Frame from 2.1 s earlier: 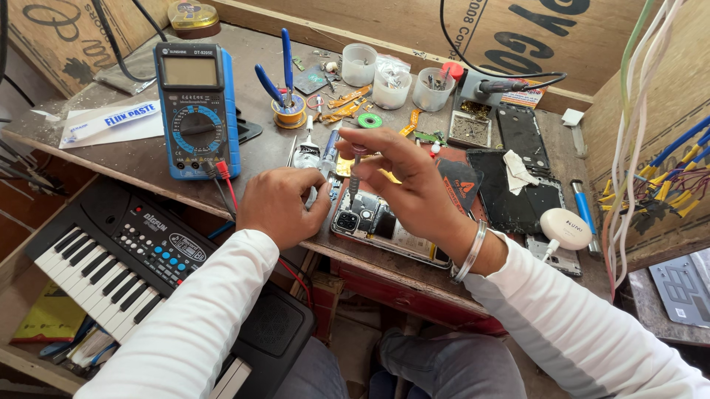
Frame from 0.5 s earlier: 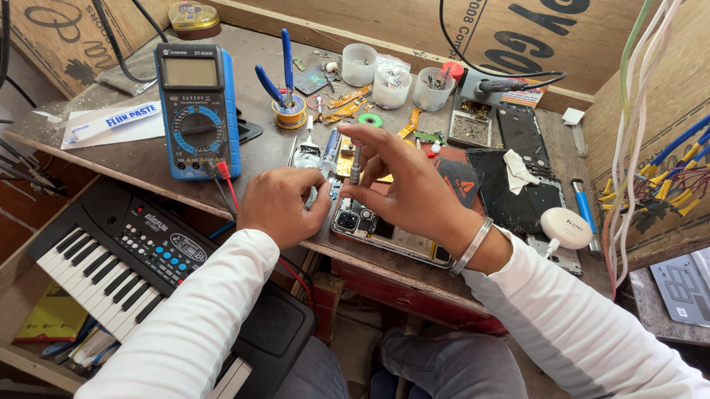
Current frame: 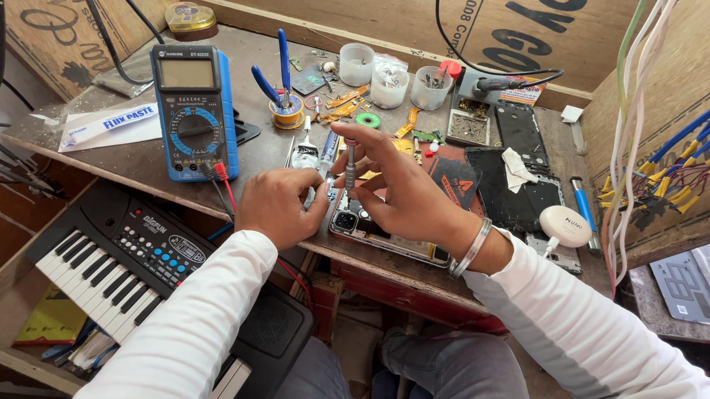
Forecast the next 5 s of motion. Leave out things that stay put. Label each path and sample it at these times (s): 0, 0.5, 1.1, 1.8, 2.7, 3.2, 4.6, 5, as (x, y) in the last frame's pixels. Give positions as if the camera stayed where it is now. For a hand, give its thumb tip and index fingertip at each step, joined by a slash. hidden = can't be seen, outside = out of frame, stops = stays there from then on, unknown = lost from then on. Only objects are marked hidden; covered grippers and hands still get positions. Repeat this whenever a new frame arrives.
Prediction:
silver precision screwdriver with pink cap: (349, 171) (354, 170) (336, 183) (334, 181) (286, 203) (280, 202) (271, 191) (577, 370)
left hand: (326, 188)/(317, 193) (320, 190)/(312, 192) (314, 189)/(306, 192) (311, 187)/(302, 189) (256, 172)/(247, 176) (248, 173)/(240, 180) (241, 184)/(238, 189) (209, 223)/(207, 226)
right hand: (354, 199)/(335, 129) (366, 192)/(322, 124) (336, 204)/(305, 162) (335, 208)/(304, 169) (307, 215)/(233, 147) (299, 213)/(233, 146) (292, 217)/(219, 111) (542, 385)/(554, 292)

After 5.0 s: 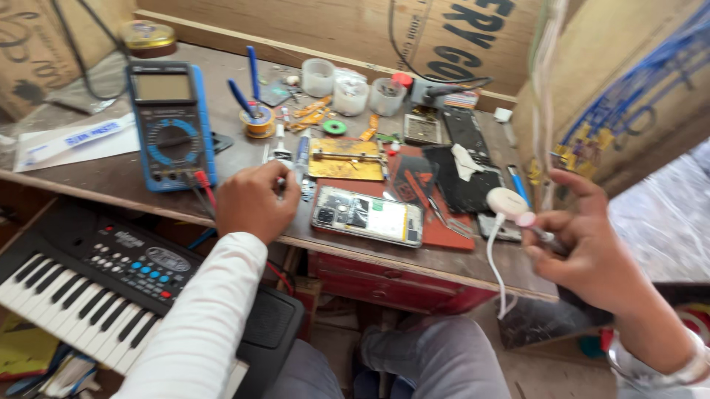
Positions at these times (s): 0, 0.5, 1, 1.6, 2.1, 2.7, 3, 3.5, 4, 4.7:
silver precision screwdriver with pink cap: (544, 234) (644, 230) (630, 227) (622, 229) (654, 242) (469, 192) (456, 194) (447, 199) (395, 220) (401, 195)
left hand: (291, 173)/(285, 178) (294, 198)/(287, 204) (289, 195)/(282, 200) (288, 196)/(282, 198) (297, 193)/(290, 197) (313, 186)/(306, 191) (317, 187)/(309, 192) (310, 191)/(302, 196) (244, 213)/(237, 217) (262, 194)/(254, 196)
right hand: (525, 249)/(526, 192) (625, 243)/(657, 195) (604, 243)/(626, 193) (587, 241)/(609, 193) (655, 252)/(700, 216) (461, 197)/(506, 156) (448, 203)/(482, 161) (442, 211)/(469, 171) (390, 231)/(420, 183) (396, 211)/(414, 167)

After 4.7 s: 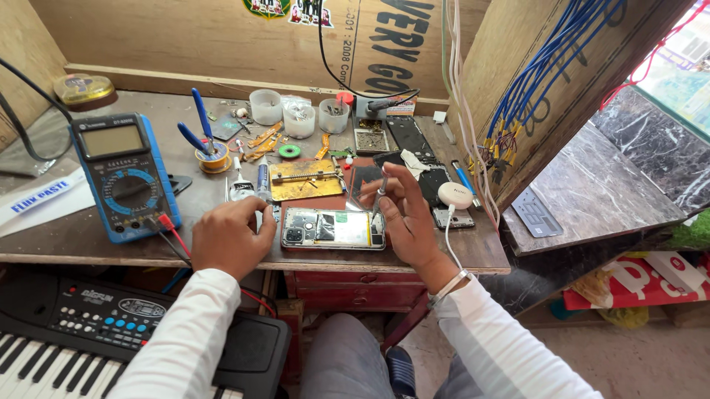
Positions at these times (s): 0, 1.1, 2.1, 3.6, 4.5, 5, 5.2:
silver precision screwdriver with pink cap: (380, 191) (425, 187) (435, 195) (434, 186) (442, 180) (470, 194) (473, 199)
left hand: (270, 210)/(263, 212) (397, 246)/(383, 215) (404, 247)/(386, 227) (402, 245)/(386, 225) (399, 234)/(389, 225) (431, 264)/(426, 259) (435, 264)/(428, 264)
right hand: (379, 203)/(387, 168) (418, 200)/(435, 162) (426, 207)/(448, 164) (425, 195)/(441, 161) (435, 190)/(451, 160) (464, 204)/(481, 168) (465, 207)/(485, 173)

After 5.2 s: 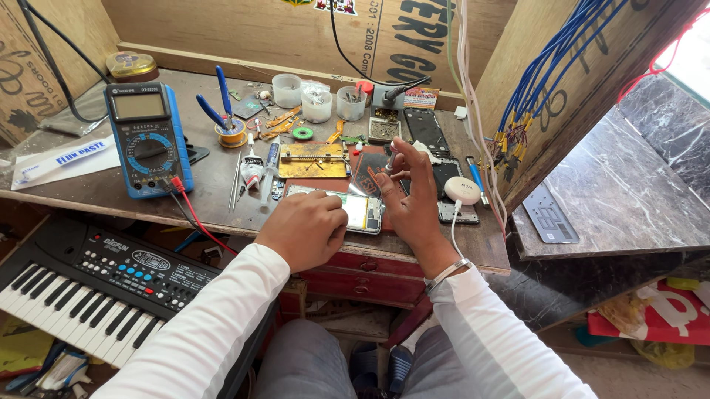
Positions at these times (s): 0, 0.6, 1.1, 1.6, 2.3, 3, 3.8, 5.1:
silver precision screwdriver with pink cap: (387, 168) (388, 163) (390, 160) (384, 149) (367, 145) (368, 145) (355, 143) (366, 143)
left hand: (339, 230)/(333, 230) (349, 225)/(346, 226) (348, 222)/(347, 218) (300, 174)/(295, 176) (280, 158)/(274, 150) (276, 161)/(274, 154) (279, 161)/(277, 155) (281, 162)/(279, 157)
right hand: (381, 178)/(397, 141) (380, 171)/(396, 136) (378, 172)/(396, 134) (378, 162)/(389, 125) (363, 159)/(377, 121) (367, 158)/(384, 118) (349, 153)/(360, 121) (359, 150)/(372, 122)

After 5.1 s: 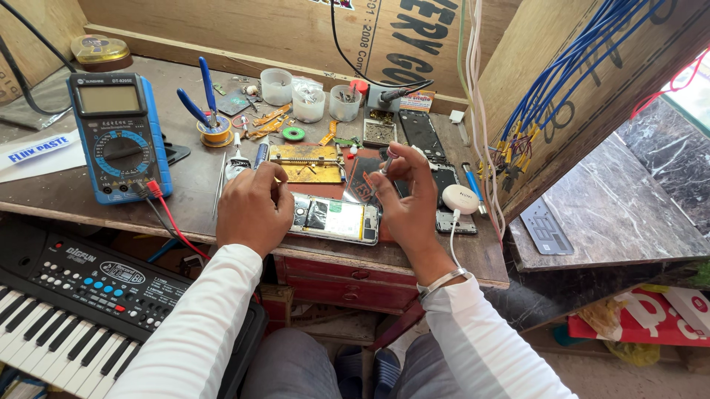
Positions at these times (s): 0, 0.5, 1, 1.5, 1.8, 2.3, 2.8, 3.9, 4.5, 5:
silver precision screwdriver with pink cap: (383, 170) (382, 170) (385, 168) (390, 179) (404, 175) (432, 181) (613, 227) (592, 203) (576, 225) (402, 178)
right hand: (374, 177)/(391, 146) (377, 176)/(398, 139) (372, 178)/(399, 138) (385, 189)/(413, 145) (399, 185)/(436, 143) (419, 191)/(473, 157) (595, 229)/(679, 215) (571, 204)/(574, 202) (536, 222)/(548, 205) (388, 194)/(438, 142)

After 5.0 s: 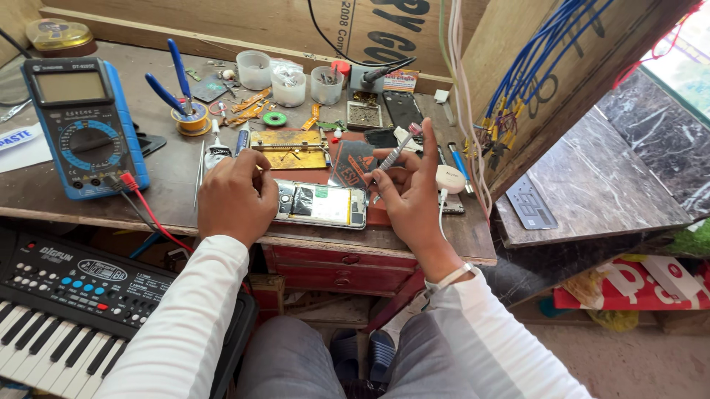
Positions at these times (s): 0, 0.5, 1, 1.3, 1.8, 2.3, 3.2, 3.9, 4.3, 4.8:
silver precision screwdriver with pink cap: (390, 158) (385, 162) (379, 165) (377, 162) (373, 163) (390, 161) (392, 160) (392, 153) (394, 155) (391, 160)
left hand: (265, 173)/(263, 170) (272, 171)/(270, 167) stops
right hand: (377, 175)/(425, 121) (376, 182)/(410, 129) (373, 187)/(395, 134) (364, 168)/(387, 137) (363, 176)/(381, 141) (379, 166)/(399, 134) (389, 164)/(406, 134) (383, 165)/(405, 128) (378, 164)/(408, 127) (388, 169)/(409, 130)

